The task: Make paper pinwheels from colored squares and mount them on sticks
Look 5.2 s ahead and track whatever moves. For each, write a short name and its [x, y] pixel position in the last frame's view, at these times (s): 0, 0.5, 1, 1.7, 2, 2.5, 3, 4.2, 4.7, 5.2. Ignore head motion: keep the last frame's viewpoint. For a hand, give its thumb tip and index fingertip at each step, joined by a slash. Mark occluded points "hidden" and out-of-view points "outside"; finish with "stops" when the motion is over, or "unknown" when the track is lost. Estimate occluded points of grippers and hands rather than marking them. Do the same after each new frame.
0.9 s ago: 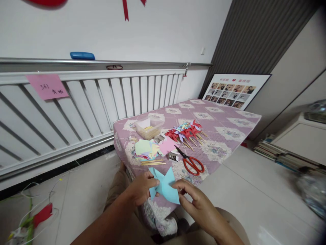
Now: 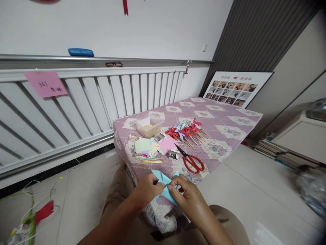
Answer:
light blue paper pinwheel: [166, 185] [165, 185] [164, 184] [161, 181] [159, 175] [158, 166] stops
left hand: [163, 186]/[165, 187] [163, 187]/[164, 188] [165, 185]/[166, 185] [159, 182]/[162, 181] [159, 176]/[160, 175] [156, 166]/[157, 166] stops
right hand: [170, 184]/[171, 191] [169, 184]/[172, 187] [167, 182]/[173, 162] [163, 180]/[166, 163] [165, 172]/[166, 165] [177, 156]/[175, 159] [170, 153]/[172, 155] [174, 167]/[172, 169] [172, 170]/[170, 170] [174, 172]/[171, 169]

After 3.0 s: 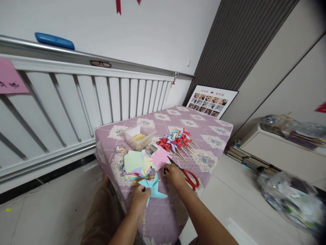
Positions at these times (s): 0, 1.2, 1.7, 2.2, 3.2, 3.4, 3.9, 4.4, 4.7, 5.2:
light blue paper pinwheel: [152, 189] [152, 188] [152, 189] [152, 191] [153, 198] [156, 206] [164, 211] [167, 212] [168, 211] [170, 213]
small metal thumbtack: hidden hidden hidden hidden [178, 207] [178, 209] [175, 217] [174, 219] stops
left hand: [150, 189]/[152, 188] [150, 188]/[152, 187] [150, 188]/[151, 187] [150, 191]/[151, 190] [153, 197]/[151, 198] [156, 203]/[154, 204] [161, 209]/[161, 213] [164, 213]/[167, 214] [165, 214]/[168, 214] [168, 217]/[170, 216]
right hand: [164, 170]/[166, 171] [170, 188]/[168, 190] [168, 191]/[165, 192] [171, 193]/[166, 189] [180, 203]/[180, 209] [178, 208]/[178, 213] [176, 219]/[175, 223] [177, 222]/[175, 226] stops

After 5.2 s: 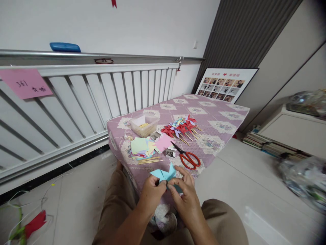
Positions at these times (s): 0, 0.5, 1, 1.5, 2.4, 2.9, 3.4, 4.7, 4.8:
light blue paper pinwheel: [166, 178] [167, 179] [167, 180] [168, 180] [168, 182] [169, 185] stops
left hand: [165, 181]/[167, 181] [166, 182]/[169, 182] [166, 183]/[169, 185] [166, 184]/[168, 190] [165, 184]/[167, 185] [164, 186]/[166, 186] [164, 188]/[168, 188] stops
right hand: [170, 183]/[169, 186] [170, 184]/[169, 188] [171, 185]/[169, 189] [171, 185]/[170, 190] [170, 184]/[173, 177] [171, 187]/[168, 184] [170, 187]/[167, 185] [169, 186]/[164, 183] [169, 186]/[164, 182]

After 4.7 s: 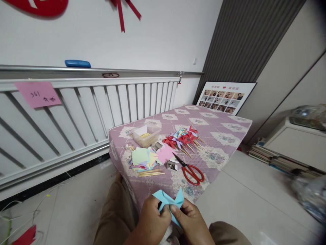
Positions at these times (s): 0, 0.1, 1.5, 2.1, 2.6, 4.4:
light blue paper pinwheel: [170, 203] [169, 203] [169, 201] [168, 201] [163, 198] [151, 190]
left hand: [164, 207]/[168, 207] [164, 206]/[168, 205] [166, 206]/[171, 205] [165, 206]/[169, 204] [161, 201]/[163, 200] [150, 187]/[150, 186]
right hand: [170, 204]/[165, 200] [170, 204]/[164, 199] [168, 203]/[166, 202] [166, 201]/[165, 204] [161, 199]/[160, 202] [161, 172]/[159, 173]

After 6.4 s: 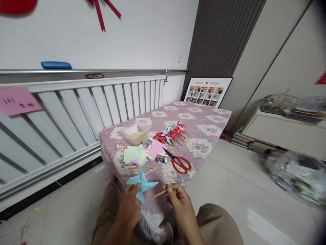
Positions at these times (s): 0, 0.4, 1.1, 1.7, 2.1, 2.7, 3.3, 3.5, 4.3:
light blue paper pinwheel: [141, 183] [145, 197] [141, 207] [139, 208] [139, 208] [140, 207] [148, 192] [149, 190] [146, 183]
wooden stick: [166, 191] [164, 210] [152, 220] [149, 221] [147, 219] [149, 218] [155, 222] [157, 220] [153, 201]
small metal thumbtack: [141, 183] hidden hidden hidden hidden hidden [146, 191] [148, 189] [146, 182]
left hand: [141, 183]/[138, 183] [143, 190]/[142, 191] [139, 199]/[138, 199] [136, 199]/[136, 199] [136, 199]/[136, 200] [138, 196]/[136, 200] [146, 189]/[146, 188] [150, 188]/[150, 187] unknown
right hand: [167, 187]/[167, 188] [160, 192]/[157, 194] [149, 203]/[148, 214] [144, 205]/[144, 216] [143, 207]/[144, 217] [144, 208]/[145, 218] [147, 200]/[150, 207] [149, 196]/[152, 208] [151, 202]/[154, 208]

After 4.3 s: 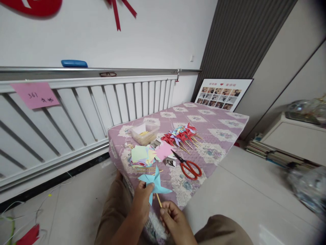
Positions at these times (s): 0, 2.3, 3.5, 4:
light blue paper pinwheel: [154, 185] hidden [197, 130] [196, 131]
wooden stick: [161, 206] hidden [204, 138] [203, 138]
small metal thumbtack: [154, 184] hidden [197, 130] [196, 131]

